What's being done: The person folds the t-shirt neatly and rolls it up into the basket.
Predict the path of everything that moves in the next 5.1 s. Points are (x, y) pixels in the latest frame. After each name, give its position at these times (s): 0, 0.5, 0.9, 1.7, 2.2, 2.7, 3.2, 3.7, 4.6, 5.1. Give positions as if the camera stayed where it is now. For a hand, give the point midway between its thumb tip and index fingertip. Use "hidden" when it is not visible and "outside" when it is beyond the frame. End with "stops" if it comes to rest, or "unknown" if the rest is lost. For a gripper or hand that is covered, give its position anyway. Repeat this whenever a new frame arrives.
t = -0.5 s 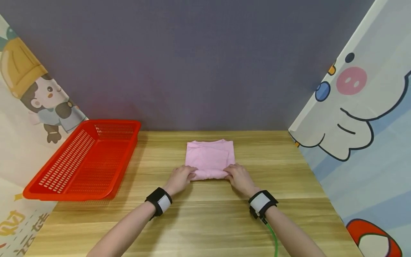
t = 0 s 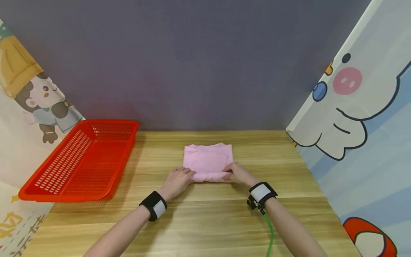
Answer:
pink t-shirt: (208, 163) (208, 162) (208, 162) (208, 160) (207, 159) (208, 158) (208, 157) (208, 156) stops
left hand: (196, 178) (194, 176) (194, 173) (197, 169) (197, 167) (196, 163) (197, 163) (197, 159) (197, 157) (197, 152)
right hand: (224, 178) (224, 174) (225, 174) (225, 171) (224, 166) (224, 166) (224, 162) (222, 160) (222, 155) (220, 154)

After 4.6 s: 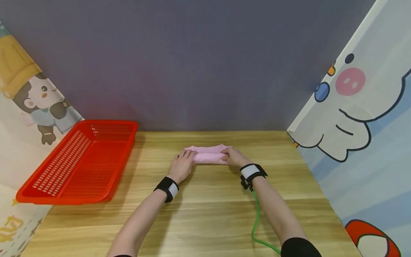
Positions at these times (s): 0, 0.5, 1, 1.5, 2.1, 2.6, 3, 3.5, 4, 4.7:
pink t-shirt: (208, 155) (208, 154) (208, 154) (207, 157) (207, 159) (206, 163) (209, 164) (203, 167) (186, 156) (133, 152)
left hand: (197, 158) (197, 153) (198, 154) (197, 154) (198, 156) (196, 166) (198, 172) (199, 172) (182, 160) (133, 151)
right hand: (223, 156) (220, 155) (220, 153) (219, 156) (218, 157) (219, 154) (228, 150) (213, 151) (193, 139) (142, 132)

